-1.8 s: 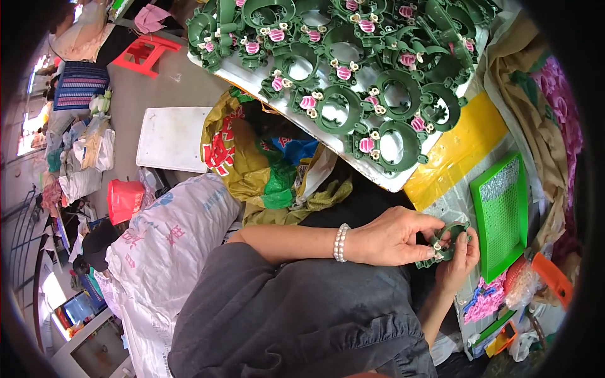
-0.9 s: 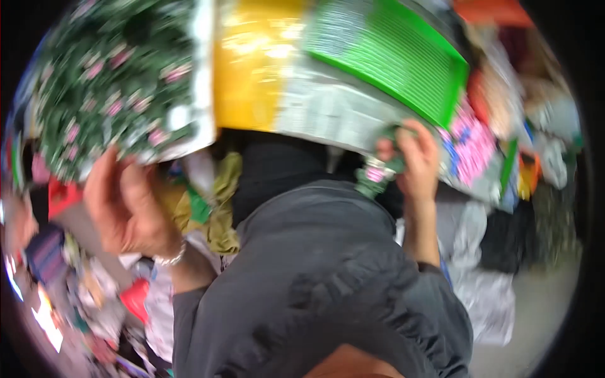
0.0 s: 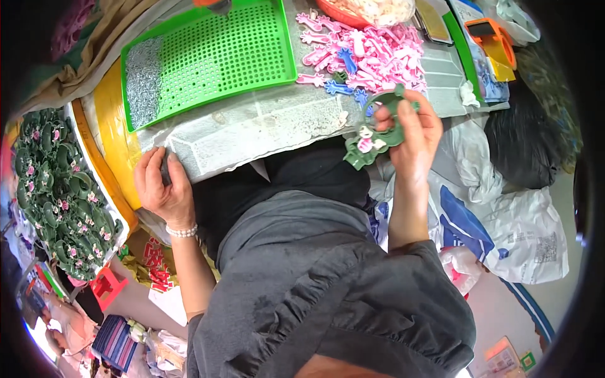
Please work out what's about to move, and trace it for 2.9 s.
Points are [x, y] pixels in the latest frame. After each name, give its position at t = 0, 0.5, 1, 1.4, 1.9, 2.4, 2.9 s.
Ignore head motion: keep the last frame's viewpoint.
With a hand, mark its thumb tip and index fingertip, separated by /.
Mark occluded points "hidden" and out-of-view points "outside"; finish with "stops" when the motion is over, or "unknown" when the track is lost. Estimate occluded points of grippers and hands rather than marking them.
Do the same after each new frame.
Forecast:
green plastic ring toy with pink piece: [380, 125] [419, 99] [423, 81] [424, 57] [422, 46] [436, 53] [437, 60]
left hand: [170, 156]/[163, 148] [155, 161]/[152, 152] [162, 148]/[159, 147] [158, 148]/[155, 143] [181, 236]/[179, 236] [161, 252]/[159, 252] [154, 249]/[150, 248]
right hand: [402, 105]/[395, 91] [445, 85]/[435, 74] [437, 68]/[438, 64] [442, 52]/[442, 46] [433, 43]/[439, 36] [441, 50]/[446, 44] [444, 55]/[450, 50]

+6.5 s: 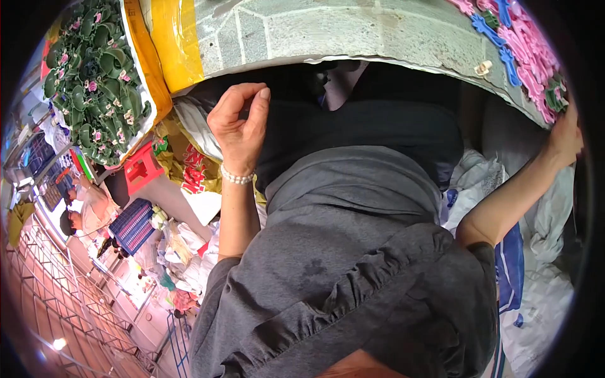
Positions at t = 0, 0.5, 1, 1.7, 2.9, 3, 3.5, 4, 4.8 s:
green plastic ring toy with pink piece: [133, 104] [133, 104] [133, 104] [133, 104] [137, 90] [137, 82] [181, 37] [245, 36] outside
left hand: [263, 90]/[261, 87] [280, 87]/[278, 85] [253, 74]/[252, 70] [247, 87]/[239, 84] [158, 112]/[143, 104] [156, 107]/[143, 100] [152, 89]/[190, 31] [257, 53]/[258, 20] [234, 11]/outside

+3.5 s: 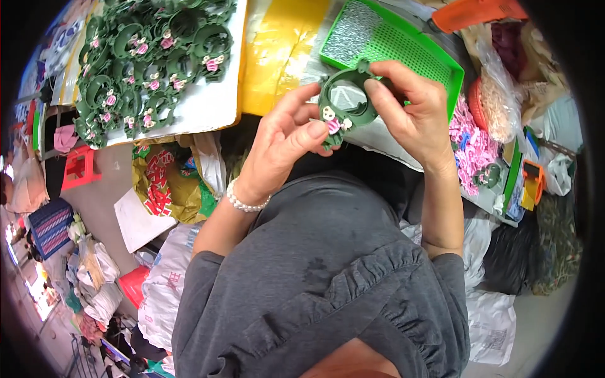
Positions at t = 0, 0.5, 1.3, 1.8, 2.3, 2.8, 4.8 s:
green plastic ring toy with pink piece: [345, 104] [359, 124] [372, 96] [367, 106] [367, 105] [369, 104] [375, 111]
orange electric screwdriver: [475, 13] [475, 13] [507, 57] [495, 69] [486, 72] [496, 78] [496, 174]
left hand: [326, 126]/[322, 89] [365, 140]/[360, 114] [370, 110]/[370, 91] [374, 119]/[368, 101] [374, 121]/[368, 102] [374, 122]/[367, 100] [381, 135]/[374, 111]
right hand: [373, 83]/[373, 71] [413, 113]/[422, 96] [489, 44]/[487, 29] [474, 57]/[456, 42] [477, 65]/[451, 48] [492, 75]/[459, 49] [522, 228]/[489, 123]

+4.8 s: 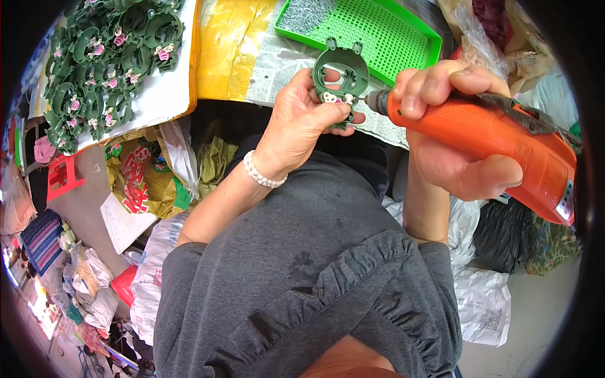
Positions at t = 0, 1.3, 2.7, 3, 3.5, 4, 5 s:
green plastic ring toy with pink piece: [339, 80] [338, 84] [350, 93] [352, 87] [344, 90] [350, 94] [356, 93]
orange electric screwdriver: [487, 137] [477, 129] [464, 49] [497, 85] [518, 145] [509, 145] [468, 120]
left hand: [347, 105]/[339, 81] [345, 109]/[336, 82] [345, 111]/[343, 83] [348, 107]/[347, 82] [346, 106]/[348, 81] [352, 113]/[351, 92] [357, 109]/[356, 92]
right hand: [520, 208]/[471, 79] [500, 172]/[419, 56] [468, 43]/[431, 18] [546, 138]/[500, 45] [463, 133]/[458, 69] [489, 145]/[457, 67] [498, 159]/[431, 59]

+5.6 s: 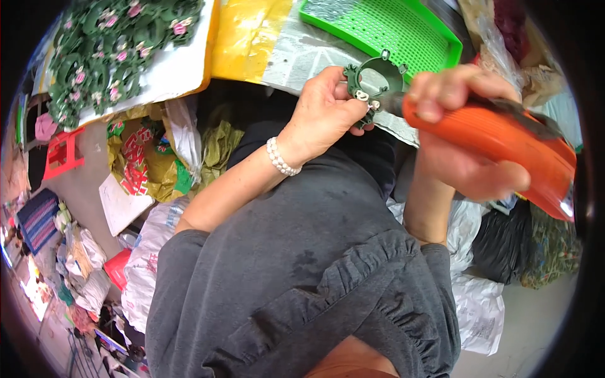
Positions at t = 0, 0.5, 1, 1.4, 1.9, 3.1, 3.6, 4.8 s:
green plastic ring toy with pink piece: [374, 85] [220, 84] [122, 141] hidden hidden hidden hidden hidden
green plastic ring toy with pink piece: [124, 85] [124, 85] [124, 85] [124, 85] [136, 68] [266, 21] [353, 49] [365, 61]
orange electric screwdriver: [496, 144] [521, 106] [513, 105] [507, 96] [506, 93] [519, 101] [505, 44] [487, 40]
left hand: [377, 105]/[374, 85] [226, 114]/[190, 84] [132, 136]/[107, 158] [110, 105]/[93, 101] [133, 68]/[122, 69] [241, 18]/[280, 10] [352, 48]/[367, 39] [376, 87]/[372, 55]
right hand: [528, 225]/[501, 91] [546, 131]/[508, 63] [530, 119]/[497, 56] [523, 109]/[493, 56] [519, 100]/[488, 52] [522, 95]/[496, 52] [495, 28]/[471, 13] [483, 28]/[455, 12]

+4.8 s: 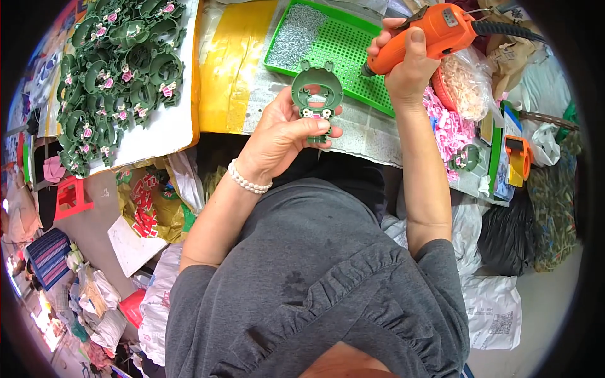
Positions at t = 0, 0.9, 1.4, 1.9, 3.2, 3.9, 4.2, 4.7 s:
green plastic ring toy with pink piece: [317, 99] [324, 90] [322, 90] [322, 93] [309, 86] [314, 89] [329, 91] [340, 92]
orange electric screwdriver: [425, 38] [469, 106] [455, 98] [450, 95] [428, 45] [432, 48] [482, 78] [451, 113]
left hand: [329, 122]/[323, 91] [335, 116]/[323, 86] [333, 117]/[322, 87] [334, 119]/[323, 88] [322, 111]/[313, 80] [324, 113]/[314, 85] [334, 115]/[327, 89] [345, 116]/[340, 92]
right hand: [415, 28]/[390, 22] [518, 167]/[421, 46] [500, 149]/[400, 51] [490, 141]/[392, 49] [419, 34]/[393, 27] [424, 37]/[396, 29] [513, 98]/[438, 26] [508, 165]/[406, 52]

